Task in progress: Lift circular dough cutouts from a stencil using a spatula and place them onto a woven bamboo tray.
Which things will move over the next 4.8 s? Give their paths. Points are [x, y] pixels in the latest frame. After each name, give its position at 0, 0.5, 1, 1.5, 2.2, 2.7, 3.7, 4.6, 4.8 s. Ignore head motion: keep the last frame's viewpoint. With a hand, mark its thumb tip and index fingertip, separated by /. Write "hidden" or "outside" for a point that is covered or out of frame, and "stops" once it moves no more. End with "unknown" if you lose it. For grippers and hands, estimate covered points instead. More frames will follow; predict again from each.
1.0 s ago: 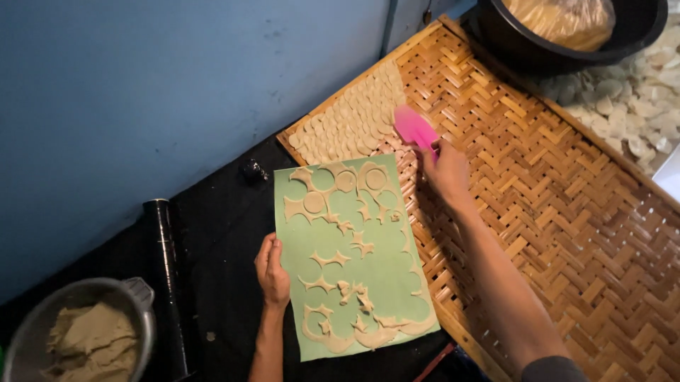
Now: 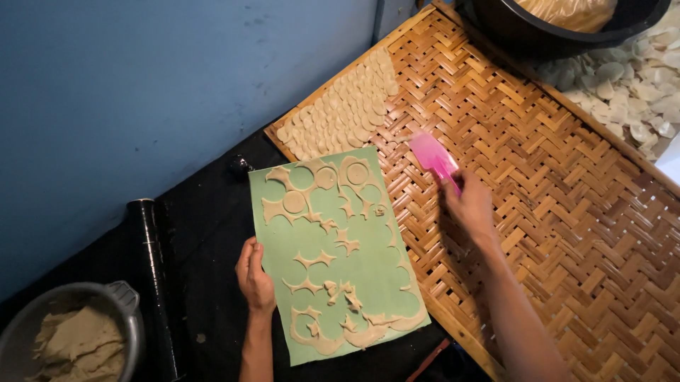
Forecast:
pink spatula: [435, 158] [424, 151] [385, 222] [396, 193] [385, 190] [399, 162] [418, 117] [317, 203] [315, 204]
green stencil sheet: [336, 256] [336, 256] [335, 260] [336, 260] [337, 260] [337, 259] [338, 257] [320, 248] [320, 249]
round dough cutout: [357, 173] [357, 173] [357, 173] [357, 173] [357, 173] [372, 142] [395, 104] hidden hidden
left hand: [257, 245]/[269, 238] [255, 247]/[269, 239] [255, 252]/[267, 245] [254, 254]/[268, 248] [254, 253]/[268, 246] [254, 252]/[268, 245] [257, 251]/[270, 243] [234, 232]/[242, 223] [234, 232]/[244, 225]
right hand: [446, 181]/[454, 176] [440, 177]/[443, 174] [415, 245]/[415, 237] [415, 221]/[426, 218] [406, 214]/[411, 209] [417, 191]/[416, 190] [430, 136]/[440, 139] [343, 229]/[350, 221] [338, 228]/[348, 223]

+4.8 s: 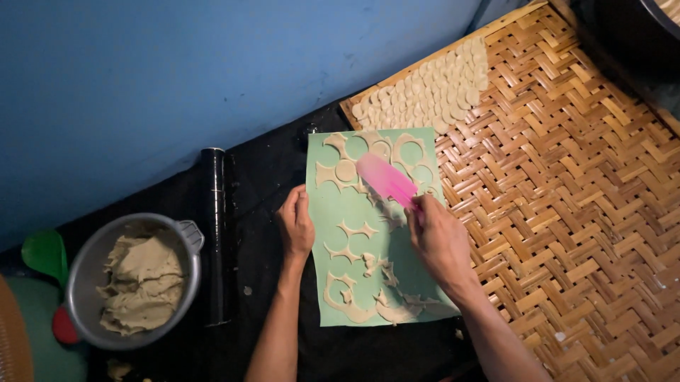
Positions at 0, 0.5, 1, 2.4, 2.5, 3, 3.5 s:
pink spatula: [388, 180] [384, 181] [371, 183] [524, 103] [510, 106] [421, 180] [420, 173]
round dough cutout: [345, 170] [345, 170] [339, 172] [509, 87] hidden hidden hidden
right hand: [407, 210]/[417, 207] [404, 207]/[412, 205] [396, 211]/[399, 208] [533, 130]/[543, 130] [519, 137]/[531, 137] [436, 209]/[445, 205] [433, 203]/[444, 202]

